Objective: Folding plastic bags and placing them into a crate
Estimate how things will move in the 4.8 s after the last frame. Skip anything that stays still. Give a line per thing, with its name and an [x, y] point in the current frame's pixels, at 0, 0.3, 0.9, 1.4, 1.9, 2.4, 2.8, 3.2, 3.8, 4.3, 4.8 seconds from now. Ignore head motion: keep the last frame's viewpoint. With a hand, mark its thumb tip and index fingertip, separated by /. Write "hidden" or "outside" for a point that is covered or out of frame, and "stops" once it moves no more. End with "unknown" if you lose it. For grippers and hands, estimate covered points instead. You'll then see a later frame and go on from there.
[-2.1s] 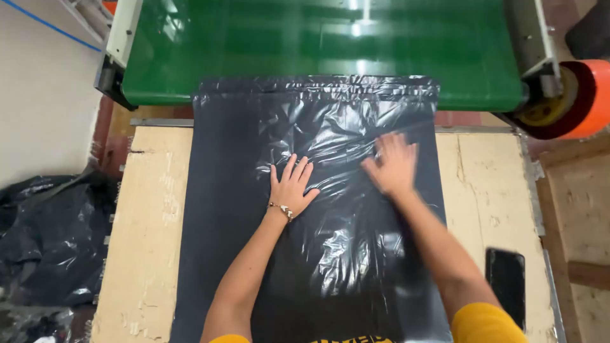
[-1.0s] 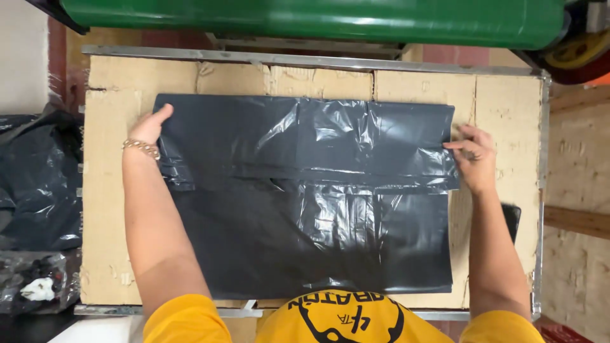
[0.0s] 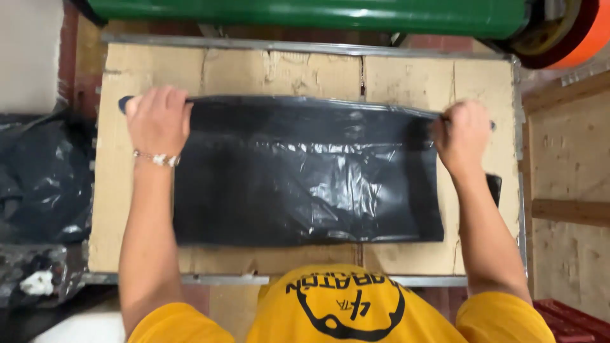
black plastic bag stack: [307, 171] [305, 199] [307, 209] [313, 208] [307, 206] [308, 207] [322, 232] [363, 214] [359, 227] stops
left hand: [191, 104]/[184, 99] [203, 230]/[202, 228] [319, 237]/[312, 215] [281, 203]/[262, 181] [227, 206]/[198, 176] [241, 258]/[236, 254] [295, 188]/[293, 210] [299, 196]/[287, 196] [302, 202]/[292, 199] [323, 231]/[333, 202] [348, 182]/[349, 169]
right hand: [437, 121]/[447, 116] [420, 229]/[423, 227] [304, 249]/[304, 214] [319, 206]/[337, 174] [363, 184]/[391, 162] [248, 267]/[260, 234] [314, 259]/[310, 262] [343, 262]/[344, 256] [379, 257]/[375, 247] [302, 275]/[327, 248] [340, 290]/[357, 274]

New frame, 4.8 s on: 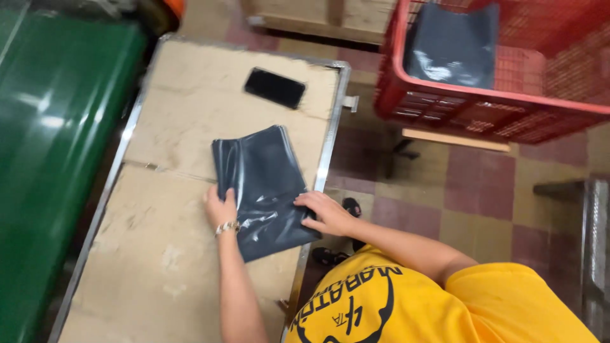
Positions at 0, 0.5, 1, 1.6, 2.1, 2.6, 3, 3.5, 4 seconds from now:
black plastic bag stack: [264, 191] [407, 107] outside [517, 85] [503, 94] [558, 55] hidden hidden hidden
left hand: [231, 190]/[220, 187] [376, 144]/[364, 140] [501, 29]/[498, 22] [474, 56]/[476, 52] [468, 59]/[472, 57] [392, 115]/[396, 111] [294, 237]/[296, 232] [213, 328]/[214, 326] [209, 330]/[210, 332]
right hand: [301, 223]/[294, 204] [449, 121]/[423, 100] outside [558, 51]/[556, 53] [543, 65]/[547, 63] [505, 23]/[505, 7] [321, 163]/[306, 156] [256, 194]/[245, 177] [259, 192]/[248, 175]

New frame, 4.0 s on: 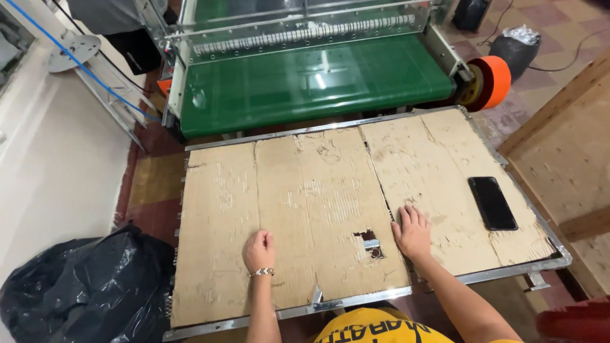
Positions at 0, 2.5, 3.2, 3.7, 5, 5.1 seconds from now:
black plastic bag stack: hidden [327, 159] [318, 149] [328, 176] [328, 181] [329, 182]
left hand: [268, 233]/[267, 235] [260, 91]/[255, 91] [233, 239]/[227, 247] [254, 270]/[242, 266] [325, 162]/[318, 146] [322, 159]/[317, 146]
right hand: [392, 223]/[400, 207] [441, 156]/[442, 157] [434, 195]/[440, 189] [447, 245]/[454, 230] [362, 132]/[373, 119] [380, 120]/[398, 109]

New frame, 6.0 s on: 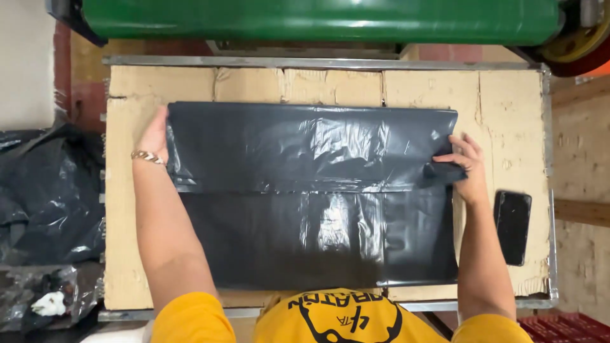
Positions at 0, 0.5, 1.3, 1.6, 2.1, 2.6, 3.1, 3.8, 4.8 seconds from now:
black plastic bag stack: [313, 195] [308, 204] [307, 242] [309, 240] [313, 241] [320, 236] [322, 235] [387, 241] outside
left hand: [161, 105]/[175, 108] [252, 125]/[246, 103] [191, 238]/[192, 237] [228, 261]/[219, 249] [252, 242]/[229, 218] [278, 208]/[256, 175] [247, 258]/[246, 250] [306, 213]/[304, 207] outside
right hand: [440, 163]/[438, 156] [389, 136]/[397, 107] [462, 236]/[453, 235] [402, 269]/[406, 256] [362, 239]/[386, 208] [369, 202]/[395, 175] [282, 280]/[287, 239] [377, 271]/[365, 264] outside/[481, 340]

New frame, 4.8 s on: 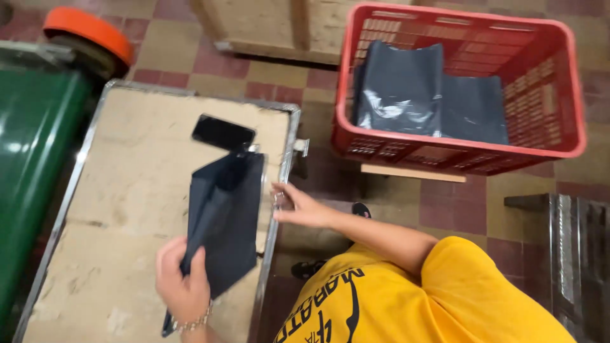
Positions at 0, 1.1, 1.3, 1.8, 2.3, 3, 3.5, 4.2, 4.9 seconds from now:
black plastic bag stack: [221, 229] [438, 47] [436, 54] [428, 61] [433, 80] [399, 131] hidden hidden hidden
left hand: [198, 247]/[192, 244] [376, 111]/[367, 104] [376, 112]/[367, 106] [432, 134]/[401, 132] [462, 112]/[439, 118] [318, 277]/[316, 276] outside outside outside
right hand: [277, 215]/[274, 188] [449, 30]/[449, 27] [444, 46]/[455, 28] [396, 89]/[385, 62] [395, 81]/[387, 64] [247, 198]/[239, 195] [184, 260]/[172, 234] [184, 257]/[174, 233] [181, 255]/[171, 232]

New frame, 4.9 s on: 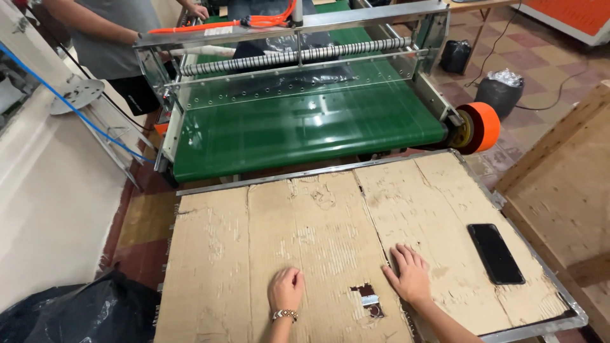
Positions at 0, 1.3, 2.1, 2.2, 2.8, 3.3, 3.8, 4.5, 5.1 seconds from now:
black plastic bag stack: [291, 65] [291, 65] [291, 65] [291, 65] [291, 65] [291, 65] [291, 65] [313, 199] [333, 278]
left hand: [299, 273]/[298, 278] [298, 273]/[298, 279] [299, 273]/[297, 281] [299, 274]/[297, 281] [297, 270]/[297, 273] [283, 203]/[295, 206] [274, 175]/[290, 175] [282, 280]/[288, 263] [228, 287]/[230, 287]
right hand: [382, 265]/[391, 247] [384, 264]/[392, 247] [384, 265]/[393, 248] [384, 265]/[393, 248] [384, 265]/[392, 248] [383, 265]/[391, 246] [383, 267]/[391, 247] [409, 250]/[402, 238] [479, 305]/[478, 309]

